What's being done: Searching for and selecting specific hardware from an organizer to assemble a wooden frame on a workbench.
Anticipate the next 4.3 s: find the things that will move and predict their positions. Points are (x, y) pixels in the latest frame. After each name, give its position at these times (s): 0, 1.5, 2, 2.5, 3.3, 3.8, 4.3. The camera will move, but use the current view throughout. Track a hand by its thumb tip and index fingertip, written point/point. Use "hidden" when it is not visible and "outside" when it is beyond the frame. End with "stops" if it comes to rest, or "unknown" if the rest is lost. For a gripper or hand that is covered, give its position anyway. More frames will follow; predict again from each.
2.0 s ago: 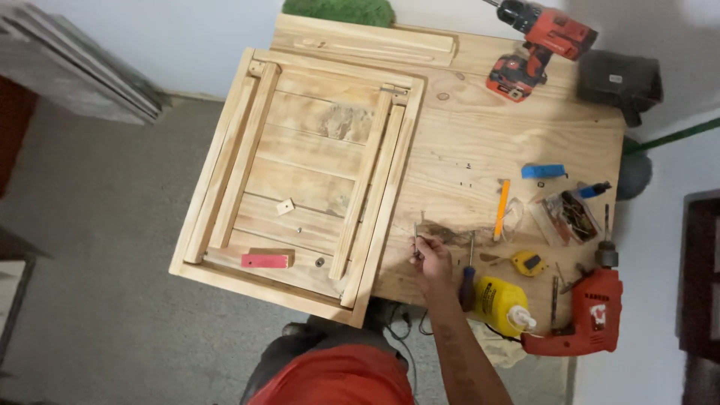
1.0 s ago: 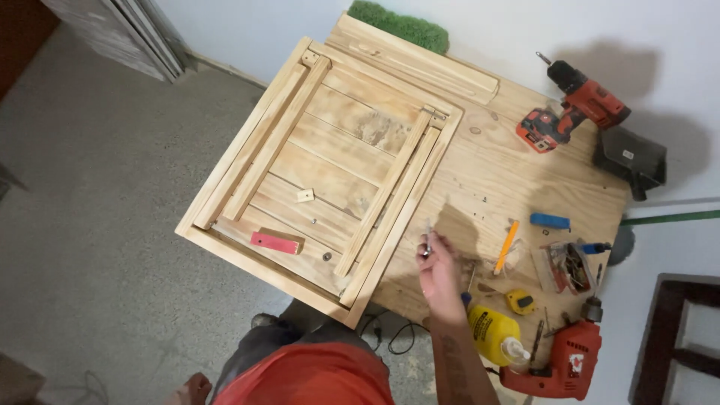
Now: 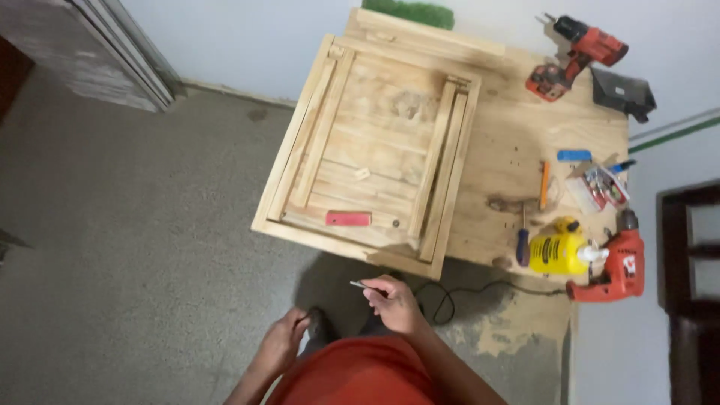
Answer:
silver bolt with nut: (362, 286) (338, 351) (336, 355) (336, 362) (461, 261) (479, 212) (474, 214)
silver round-head bolt: hidden (372, 350) (372, 354) (364, 365) (479, 268) (493, 229) (451, 241)
left hand: (307, 319)/(305, 326) (320, 345)/(328, 334) (322, 355)/(328, 346) (322, 356)/(322, 356) (385, 303)/(379, 290) (405, 320)/(394, 301) (438, 289)/(432, 281)
right hand: (366, 289)/(360, 282) (345, 357)/(346, 347) (349, 356)/(348, 366) (347, 361)/(342, 379) (463, 267)/(465, 270) (479, 218)/(478, 224) (475, 227)/(468, 228)

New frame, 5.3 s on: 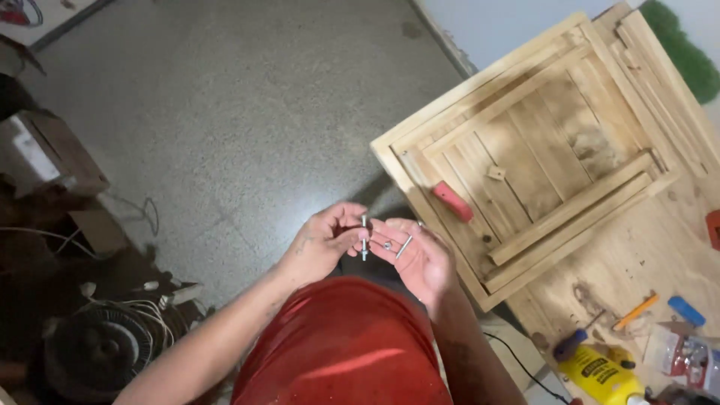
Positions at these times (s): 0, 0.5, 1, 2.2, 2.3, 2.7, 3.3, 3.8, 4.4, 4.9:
silver bolt with nut: (364, 237) (359, 224) hidden (367, 236) (371, 229) (392, 195) (182, 201) outside outside outside
silver round-head bolt: (404, 246) (560, 235) hidden hidden hidden hidden (214, 182) outside outside outside
long steel bolt with nut: (668, 171) (668, 171) hidden hidden hidden (504, 166) hidden hidden hidden outside
right hand: (416, 226)/(391, 224) (544, 215)/(541, 218) (663, 168)/(658, 171) (642, 175)/(661, 165) (643, 173)/(663, 156) (505, 172)/(504, 167) (200, 198)/(210, 205) outside/(9, 184) outside outside

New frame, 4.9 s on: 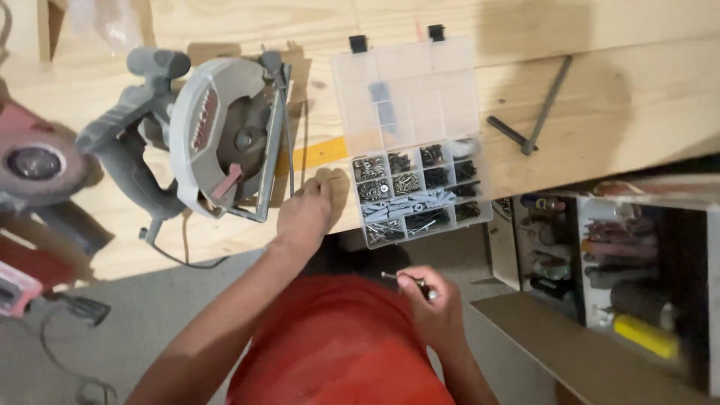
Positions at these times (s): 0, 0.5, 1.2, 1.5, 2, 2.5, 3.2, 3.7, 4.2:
silver bolt with nut: (315, 266) (321, 199) stops
silver round-head bolt: (432, 295) (437, 220) (457, 198) (459, 182) (464, 170) (466, 182) stops
long steel bolt with nut: (402, 278) (405, 219) (423, 194) (426, 182) (431, 170) (428, 182) stops
left hand: (315, 210)/(323, 186) (397, 216)/(401, 222) (420, 195)/(418, 192) (405, 175)/(392, 173) (405, 184)/(381, 174) (412, 176)/(376, 170) (387, 177)/(366, 167) (370, 174)/(353, 173) (364, 147)/(365, 154)
right hand: (405, 279)/(398, 278) (409, 225)/(402, 219) (429, 196)/(430, 203) (434, 182)/(434, 188) (435, 169)/(434, 174) (436, 181)/(434, 180) (439, 184)/(437, 183) (436, 185)/(434, 184) (439, 178)/(434, 179)

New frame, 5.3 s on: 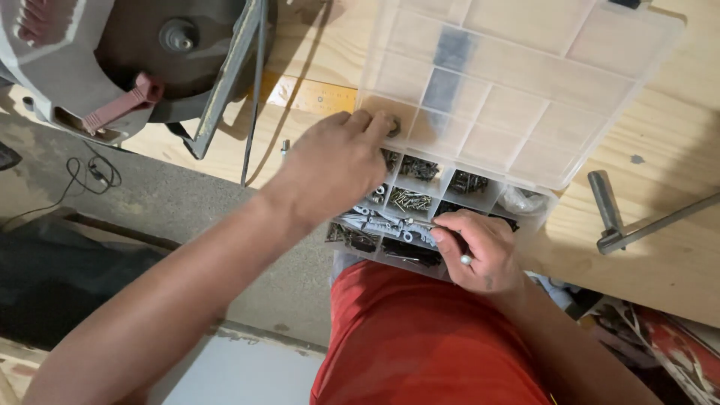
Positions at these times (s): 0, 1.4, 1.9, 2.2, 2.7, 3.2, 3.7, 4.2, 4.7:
silver round-head bolt: (466, 260) (463, 259) (461, 257) (462, 257) (461, 258) (463, 258) (463, 260) (462, 242) (429, 237)
long steel bolt with nut: (419, 224) (419, 224) (414, 221) (415, 221) (416, 222) (418, 225) (418, 226) (472, 235) (432, 225)
left hand: (363, 150)/(367, 152) (357, 220)/(385, 191) (362, 212)/(370, 195) (377, 215)/(373, 194) (373, 191)/(370, 203) (370, 187)/(372, 199) (371, 186)/(375, 189) (388, 248)/(390, 242) (372, 249)/(383, 247)
right hand: (435, 226)/(431, 222) (432, 227)/(426, 222) (428, 226)/(427, 221) (429, 226)/(428, 222) (427, 226)/(426, 221) (429, 231)/(430, 223) (429, 231)/(428, 224) (419, 246)/(447, 252) (389, 248)/(397, 255)

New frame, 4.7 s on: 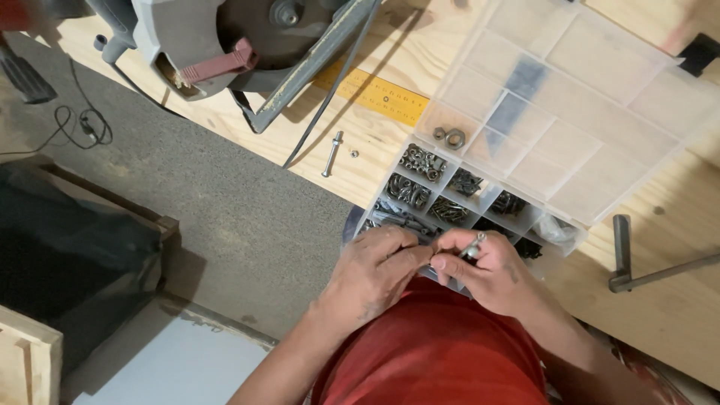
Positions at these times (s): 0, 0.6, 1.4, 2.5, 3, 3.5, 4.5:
silver bolt with nut: (333, 154) (353, 169) (440, 254) (440, 253) (440, 253) (418, 240) (336, 156)
silver round-head bolt: (472, 253) (494, 228) (505, 260) (496, 265) (492, 263) (489, 254) hidden
long steel bolt with nut: (477, 242) (506, 227) (520, 269) (510, 274) (504, 269) (503, 262) (479, 221)
left hand: (422, 255)/(431, 256) (351, 183)/(348, 180) (427, 264)/(424, 277) (427, 256)/(430, 266) (431, 260)/(433, 262) (407, 245)/(409, 243) (438, 244)/(445, 227)
right hand: (432, 257)/(435, 265) (455, 237)/(451, 230) (463, 252)/(456, 243) (455, 247)/(453, 246) (453, 248)/(453, 248) (448, 246)/(451, 240) (437, 233)/(429, 231)

